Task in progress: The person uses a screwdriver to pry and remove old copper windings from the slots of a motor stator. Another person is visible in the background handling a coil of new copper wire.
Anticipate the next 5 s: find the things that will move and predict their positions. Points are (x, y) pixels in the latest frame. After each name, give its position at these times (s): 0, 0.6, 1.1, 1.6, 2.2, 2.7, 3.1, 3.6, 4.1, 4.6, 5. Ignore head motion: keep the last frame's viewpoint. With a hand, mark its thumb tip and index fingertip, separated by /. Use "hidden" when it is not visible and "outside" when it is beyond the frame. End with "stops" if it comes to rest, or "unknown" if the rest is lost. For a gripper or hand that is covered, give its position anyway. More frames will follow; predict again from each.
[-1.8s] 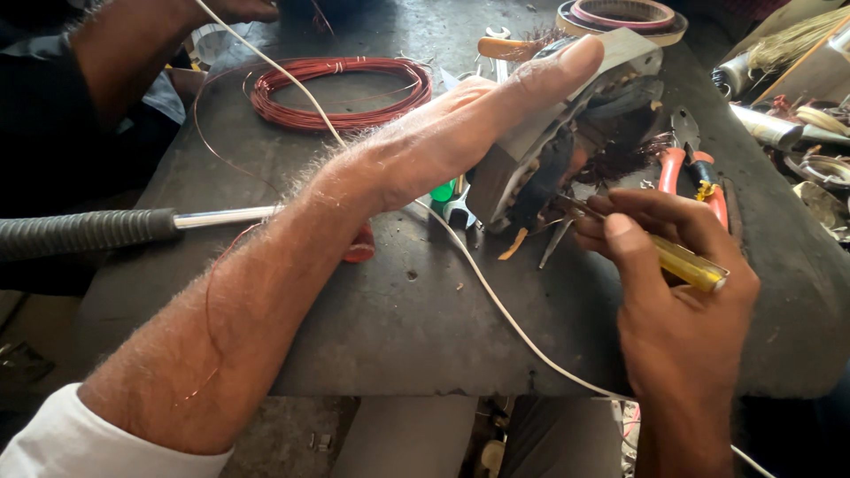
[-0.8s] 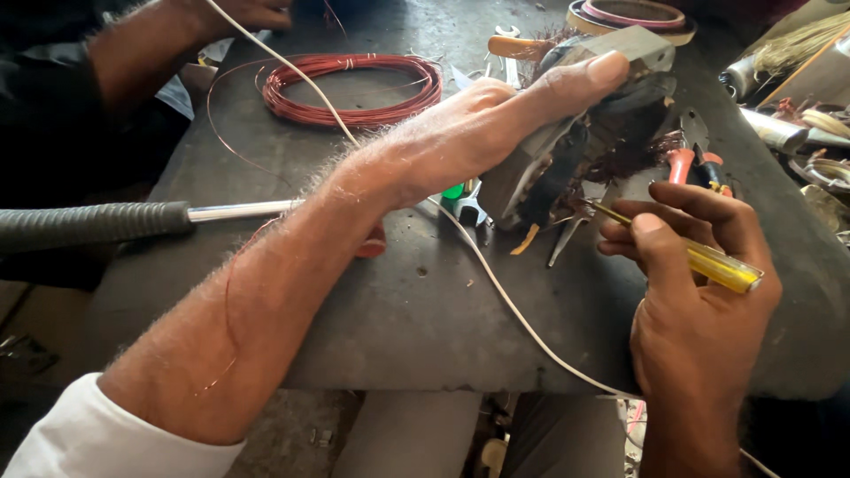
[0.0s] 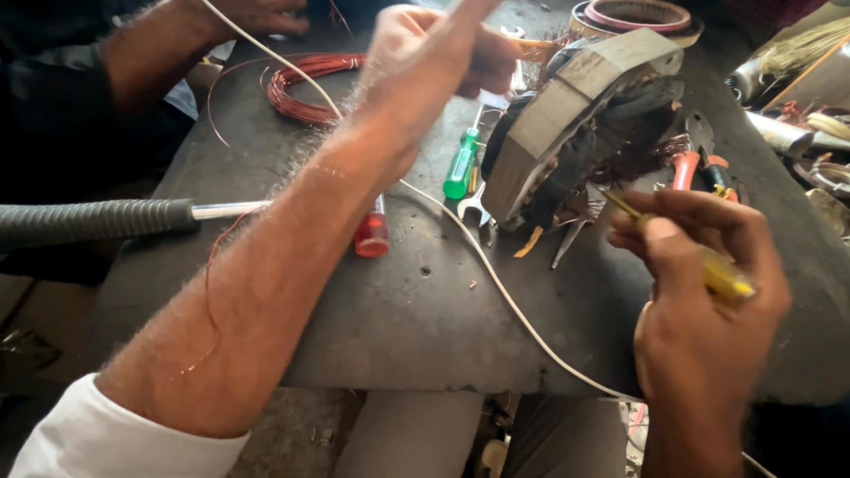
yellow-handled screwdriver: (685, 250) (680, 258) (662, 248) (661, 258) (651, 255) (665, 252) (663, 252) (666, 256) (662, 253) (672, 258) (675, 258)
left hand: outside/(509, 61) outside/(552, 64) (592, 49)/(590, 141) (597, 68)/(612, 80) (573, 78)/(555, 177) (538, 112)/(549, 132) (508, 117)/(511, 107) (512, 9)/(514, 67) (579, 58)/(579, 139) (576, 64)/(572, 136) (578, 66)/(576, 136)
right hand: (660, 226)/(665, 201) (642, 225)/(654, 203) (624, 222)/(637, 204) (621, 236)/(629, 212) (628, 233)/(627, 216) (639, 225)/(638, 206) (640, 223)/(639, 205) (639, 225)/(638, 207) (636, 224)/(636, 209) (642, 228)/(644, 207) (643, 227)/(646, 206)

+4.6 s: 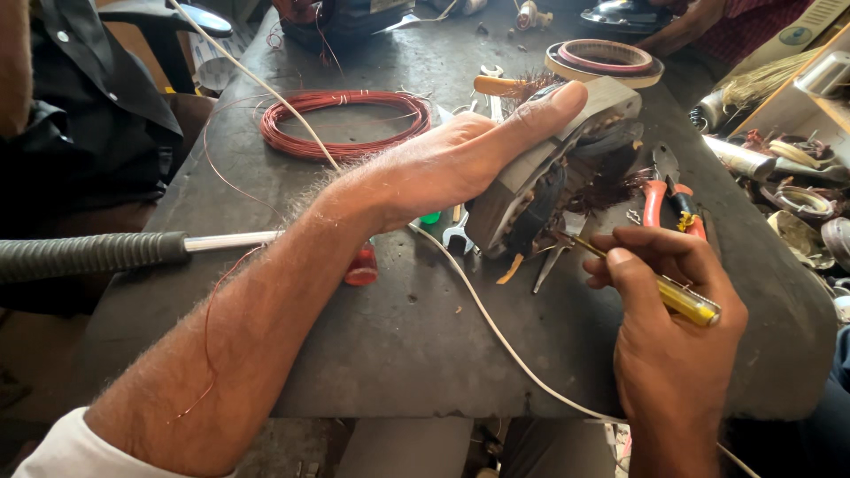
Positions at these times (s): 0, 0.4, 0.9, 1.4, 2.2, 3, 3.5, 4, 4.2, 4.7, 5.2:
yellow-handled screwdriver: (651, 283) (653, 282) (645, 278) (634, 275) (637, 271) (637, 275) (636, 273) (632, 272) (627, 273) (641, 273) (639, 270)
left hand: (556, 105)/(554, 166) (558, 106)/(558, 165) (560, 105)/(573, 162) (559, 103)/(580, 157) (569, 98)/(584, 166) (557, 106)/(576, 145) (548, 99)/(553, 174) (508, 178)/(517, 148) (505, 171)/(508, 146) (472, 96)/(463, 74) (540, 72)/(559, 65)
right hand: (622, 254)/(623, 233) (623, 253)/(624, 232) (613, 252)/(613, 235) (606, 256)/(603, 236) (609, 249)/(607, 233) (605, 249)/(603, 233) (612, 250)/(609, 234) (606, 250)/(604, 234) (604, 251)/(600, 236) (615, 246)/(614, 228) (611, 244)/(609, 228)

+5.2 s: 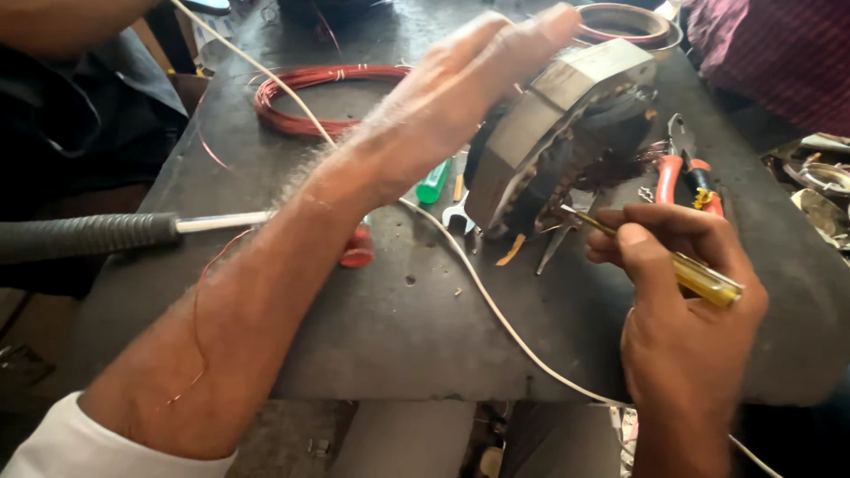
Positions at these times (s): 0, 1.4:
left hand: (558, 33)/(578, 30) (575, 80)/(553, 165)

